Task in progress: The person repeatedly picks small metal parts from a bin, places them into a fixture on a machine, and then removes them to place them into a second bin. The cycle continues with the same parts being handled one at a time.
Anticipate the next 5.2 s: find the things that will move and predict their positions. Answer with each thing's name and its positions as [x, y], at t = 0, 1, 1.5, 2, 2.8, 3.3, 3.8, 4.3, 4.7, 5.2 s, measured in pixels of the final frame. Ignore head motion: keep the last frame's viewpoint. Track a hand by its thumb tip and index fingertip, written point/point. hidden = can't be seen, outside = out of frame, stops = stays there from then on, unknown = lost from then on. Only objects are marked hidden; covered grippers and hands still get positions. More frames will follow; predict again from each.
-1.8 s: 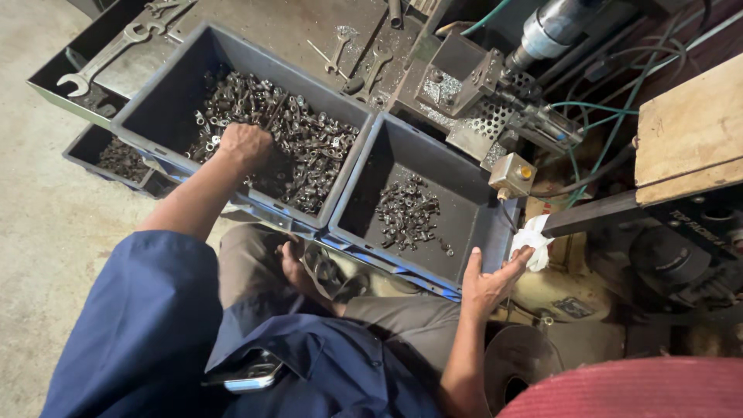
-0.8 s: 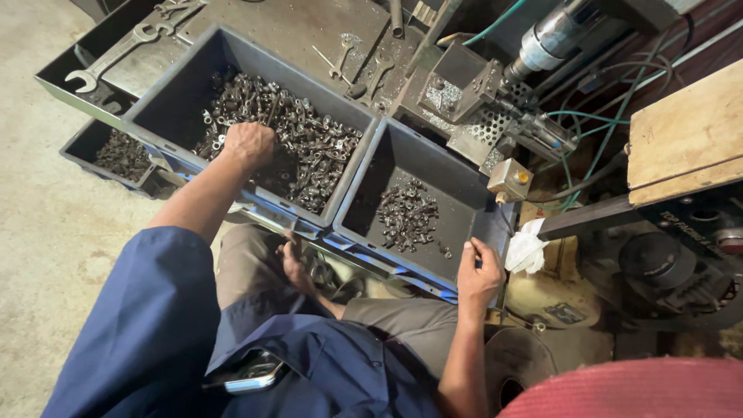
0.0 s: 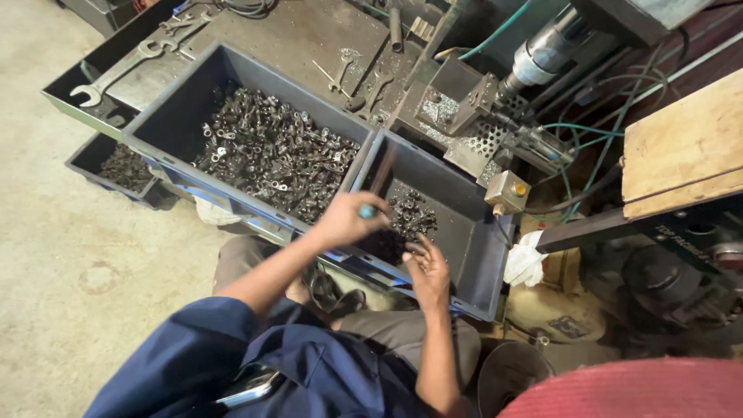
blue-handled screwdriver: [376, 186] [412, 205] [456, 123] [427, 158] [389, 203] [390, 202] [393, 199] [395, 186] [307, 141] hidden
small metal part with eyelet: [407, 254] [487, 263] [493, 263] [487, 263] [484, 154] [488, 127] hidden hidden hidden hidden
left hand: [384, 220]/[383, 209] [408, 239]/[413, 210] [446, 136]/[456, 124] [484, 111]/[481, 112] [375, 212]/[386, 200] [377, 212]/[389, 199] [378, 211]/[390, 198] [381, 199]/[394, 184] [307, 147]/[306, 137] [272, 161]/[268, 166]
right hand: [409, 258]/[421, 236] [478, 266]/[487, 256] [490, 273]/[499, 268] [488, 275]/[493, 273] [494, 153]/[496, 149] [504, 108]/[501, 107] [493, 121]/[497, 113] [502, 190]/[520, 177] [473, 253]/[506, 241] [488, 301]/[519, 300]

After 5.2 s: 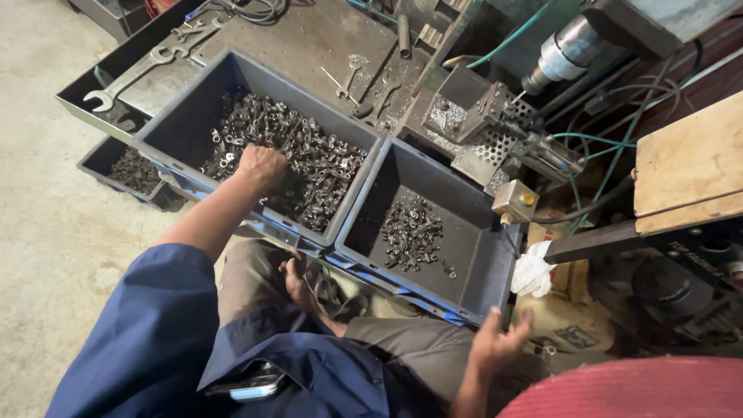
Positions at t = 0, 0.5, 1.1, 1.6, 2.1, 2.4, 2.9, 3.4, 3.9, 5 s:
left hand: [279, 167]/[275, 172] [279, 169]/[276, 174] [280, 168]/[278, 173] [278, 168]/[275, 172] [278, 167]/[275, 171] [276, 168]/[275, 171] [278, 166]/[276, 170] [278, 166]/[276, 169] [280, 164]/[278, 169] [413, 252]/[414, 241]
right hand: [494, 311]/[527, 310] [442, 361]/[446, 354] [443, 357]/[442, 355] [510, 352]/[503, 330] [498, 348]/[487, 324] [496, 343]/[484, 318] [499, 330]/[484, 303] [510, 345]/[490, 313] [523, 363]/[497, 328] [415, 256]/[422, 232]

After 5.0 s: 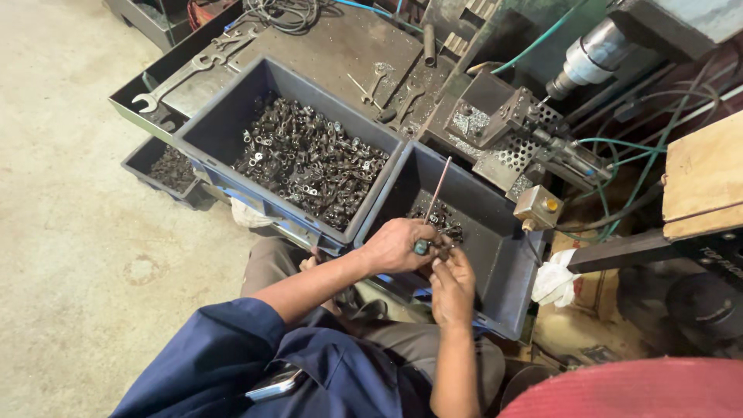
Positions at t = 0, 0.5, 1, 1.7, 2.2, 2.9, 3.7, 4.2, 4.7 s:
blue-handled screwdriver: [432, 207] [435, 187] [523, 132] [518, 130] [415, 215] stops
small metal part with eyelet: [442, 247] [521, 283] [513, 284] [510, 272] [508, 199] hidden hidden hidden hidden
left hand: [433, 255]/[434, 244] [416, 217]/[437, 182] [505, 128]/[500, 129] [504, 143]/[506, 138] [400, 225]/[416, 212] [402, 227]/[413, 215] [402, 226]/[410, 214] [403, 226]/[410, 213] [403, 223]/[420, 207]
right hand: [434, 260]/[442, 237] [508, 281]/[521, 276] [503, 283]/[521, 283] [509, 282]/[517, 282] [517, 205]/[518, 198] [537, 123]/[536, 123] [556, 230]/[567, 203] outside outside

